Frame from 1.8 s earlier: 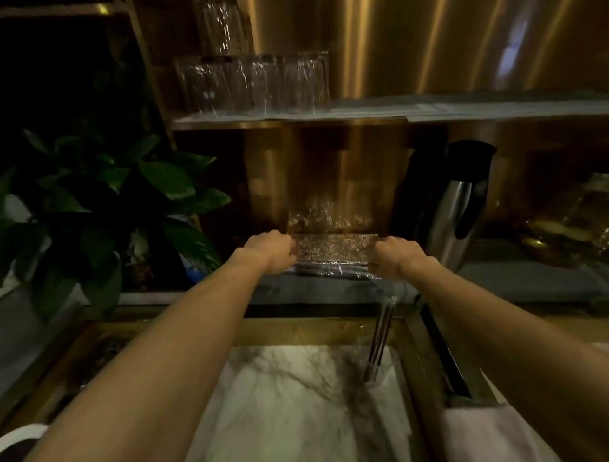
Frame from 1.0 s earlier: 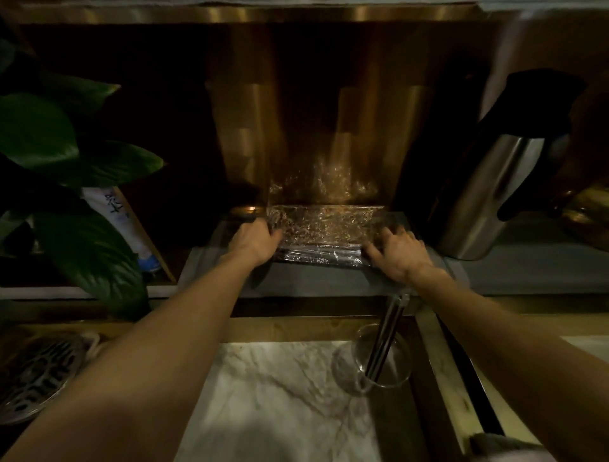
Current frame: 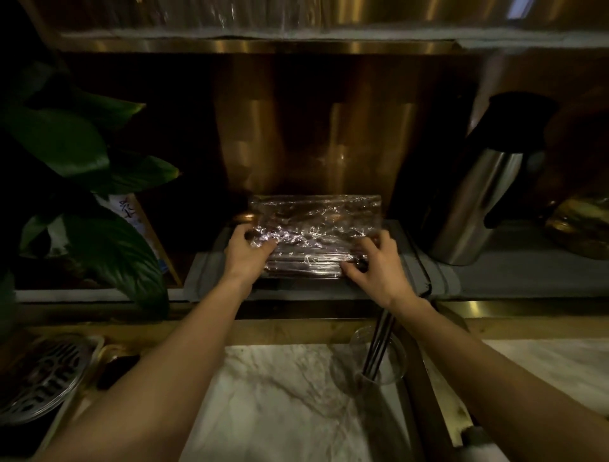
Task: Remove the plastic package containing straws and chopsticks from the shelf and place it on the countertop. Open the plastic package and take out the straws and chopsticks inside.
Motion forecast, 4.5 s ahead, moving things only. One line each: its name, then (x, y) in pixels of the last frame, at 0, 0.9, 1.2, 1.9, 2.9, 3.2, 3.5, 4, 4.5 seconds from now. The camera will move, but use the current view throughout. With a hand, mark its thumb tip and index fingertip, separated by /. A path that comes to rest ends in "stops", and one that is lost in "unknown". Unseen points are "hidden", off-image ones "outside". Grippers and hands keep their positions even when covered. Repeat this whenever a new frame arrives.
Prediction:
clear plastic bag: (314, 237) (261, 410) outside outside outside outside outside outside outside
left hand: (274, 240)/(255, 223) (201, 418)/(178, 392) outside outside (318, 436)/(316, 436) (319, 439)/(320, 446) (328, 439)/(325, 442) outside/(357, 461) outside/(362, 455)
right hand: (342, 262)/(354, 242) (302, 449)/(312, 425) outside outside (353, 457)/(351, 448) outside outside outside outside

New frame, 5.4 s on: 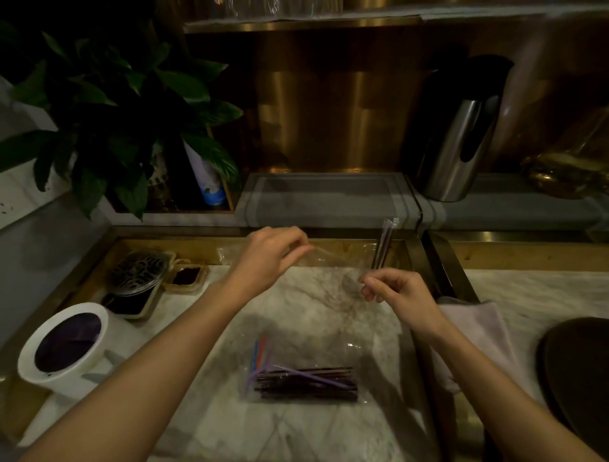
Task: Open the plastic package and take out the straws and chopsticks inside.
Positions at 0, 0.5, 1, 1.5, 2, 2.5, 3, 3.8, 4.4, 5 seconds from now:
clear plastic bag: (304, 326) (305, 315) (299, 313) (300, 309) (296, 310) (297, 311) (319, 296) (324, 294) (324, 295) (338, 303)
left hand: (309, 250)/(304, 247) (310, 235)/(306, 232) (260, 229)/(256, 244) (265, 234)/(262, 249) (268, 234)/(266, 243) (303, 262)/(307, 230) (299, 243)/(282, 270) (296, 270)/(295, 264) (282, 235)/(296, 243) (348, 289)/(341, 288)
right hand: (366, 281)/(358, 284) (369, 275)/(361, 278) (371, 270)/(362, 272) (370, 250)/(360, 239) (302, 239)/(306, 242) (300, 230)/(309, 242) (349, 217)/(353, 229) (376, 252)/(388, 259) (374, 283)/(388, 305) (371, 278)/(381, 311)

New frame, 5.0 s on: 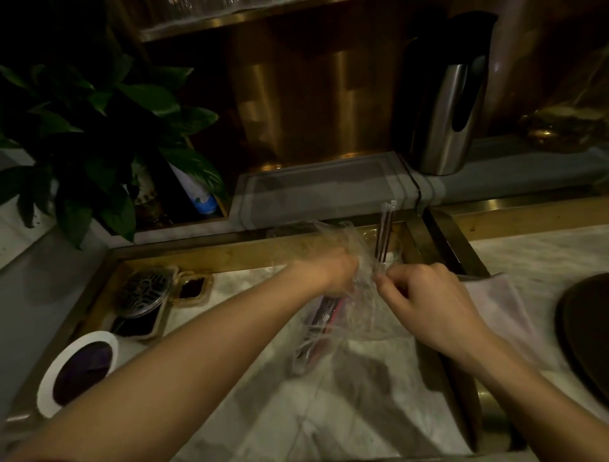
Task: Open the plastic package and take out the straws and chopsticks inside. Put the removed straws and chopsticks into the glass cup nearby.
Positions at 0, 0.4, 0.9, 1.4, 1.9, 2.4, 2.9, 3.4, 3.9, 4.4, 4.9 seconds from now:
clear plastic bag: (341, 303) (347, 295) (353, 310) (350, 316) (334, 304) (322, 307) (326, 304) (326, 305) (349, 313) (371, 308) (376, 303)
bunch of dark chopsticks with one purple straw: hidden hidden hidden hidden (331, 305) (317, 301) (255, 275) hidden (369, 63) (376, 159) (376, 203)
left hand: (352, 282)/(345, 283) (353, 299)/(345, 291) (347, 305)/(336, 302) (347, 311)/(336, 305) (353, 312)/(346, 306) (346, 288)/(347, 287) (330, 243)/(330, 258) (320, 143)/(316, 166) (387, 38)/(390, 64) (395, 149)/(396, 162) (389, 202)/(394, 208)
right hand: (371, 272)/(386, 305) (382, 302)/(410, 334) (390, 319)/(409, 348) (390, 307)/(406, 335) (369, 278)/(379, 305) (363, 265)/(370, 294) (371, 248)/(380, 279) (371, 254)/(388, 284) (405, 254)/(417, 283) (422, 254)/(431, 282) (421, 255)/(427, 283)

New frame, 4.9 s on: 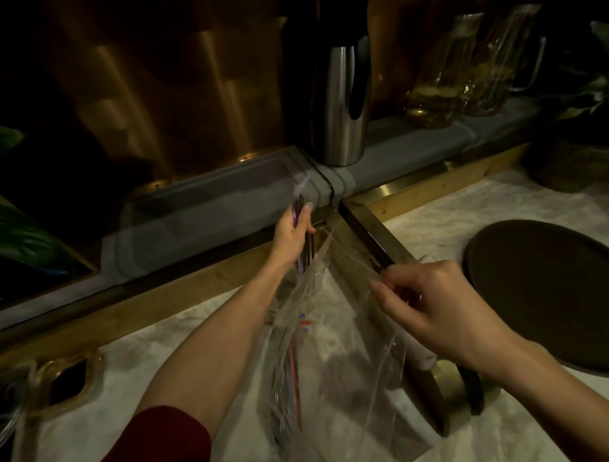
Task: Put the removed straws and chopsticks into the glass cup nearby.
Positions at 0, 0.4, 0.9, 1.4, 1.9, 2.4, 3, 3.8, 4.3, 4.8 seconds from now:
clear plastic bag: (333, 357) (332, 362) (321, 375) (269, 411) (288, 415) (332, 416) (329, 383) (319, 388) (317, 413) (308, 409)
bunch of dark chopsticks with one purple straw: (303, 231) (303, 244) (322, 241) stops
bunch of blue, red and purple straws with dark chopsticks: hidden hidden hidden hidden hidden hidden hidden (309, 361) (311, 378) (319, 447)
left hand: (306, 207)/(313, 212) (315, 236)/(316, 235) (283, 232)/(285, 233) (257, 275)/(266, 266) (290, 332)/(281, 307) (302, 348)/(297, 339) (313, 346)/(302, 338) (318, 342)/(305, 335) (308, 326)/(308, 328) (306, 307)/(316, 320)
right hand: (370, 283)/(381, 309) (364, 281)/(374, 307) (347, 281)/(355, 305) (280, 279)/(306, 308) (287, 308)/(311, 331) (348, 345)/(370, 374) (388, 345)/(403, 372) (367, 322)/(389, 356) (349, 325)/(371, 355) (331, 307)/(341, 331)

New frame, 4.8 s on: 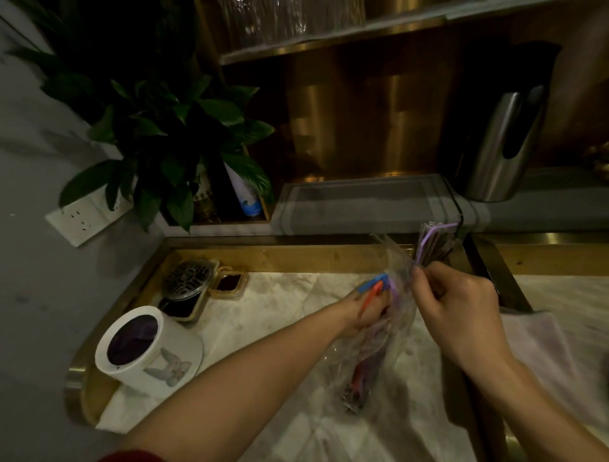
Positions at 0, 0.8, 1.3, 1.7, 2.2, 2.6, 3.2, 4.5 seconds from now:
clear plastic bag: (371, 329) (364, 335) (378, 318) (375, 312) (378, 306) (375, 300) (357, 303) (378, 341)
bunch of blue, red and purple straws with dark chopsticks: (371, 329) (379, 156) (439, 99) (424, 199) (416, 240) (419, 259) (435, 265) (435, 265)
left hand: (396, 289)/(400, 301) (395, 109)/(395, 133) (456, 51)/(462, 65) (439, 168)/(445, 177) (428, 222)/(432, 227) (421, 247)/(421, 243) (399, 225)/(398, 223) (402, 318)/(409, 291)
right hand: (412, 271)/(414, 294) (403, 270)/(420, 298) (425, 274)/(434, 300) (429, 273)/(436, 303) (436, 278)/(440, 309) (430, 270)/(436, 300) (407, 252)/(411, 272) (415, 287)/(426, 310)

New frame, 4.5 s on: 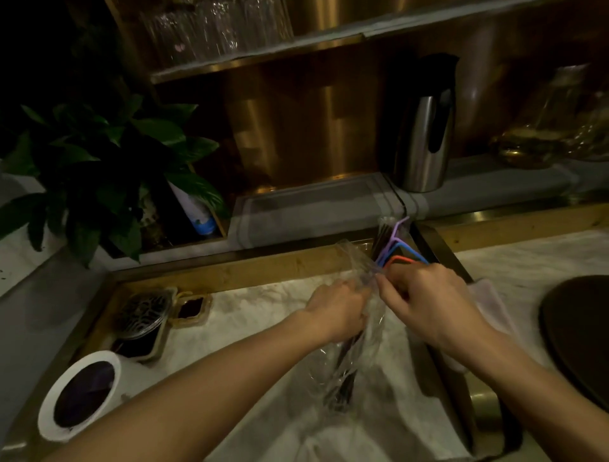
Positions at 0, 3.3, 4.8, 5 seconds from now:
clear plastic bag: (350, 333) (343, 333) (355, 318) (357, 314)
small bunch of dark wrapped chopsticks: hidden (358, 322) (361, 186) (363, 214)
left hand: (369, 308)/(371, 282) (366, 288)/(369, 297) (370, 141)/(369, 159) (370, 176)/(370, 189)
right hand: (375, 277)/(388, 296) (366, 265)/(370, 282) (405, 271)/(411, 290) (412, 272)/(419, 295)

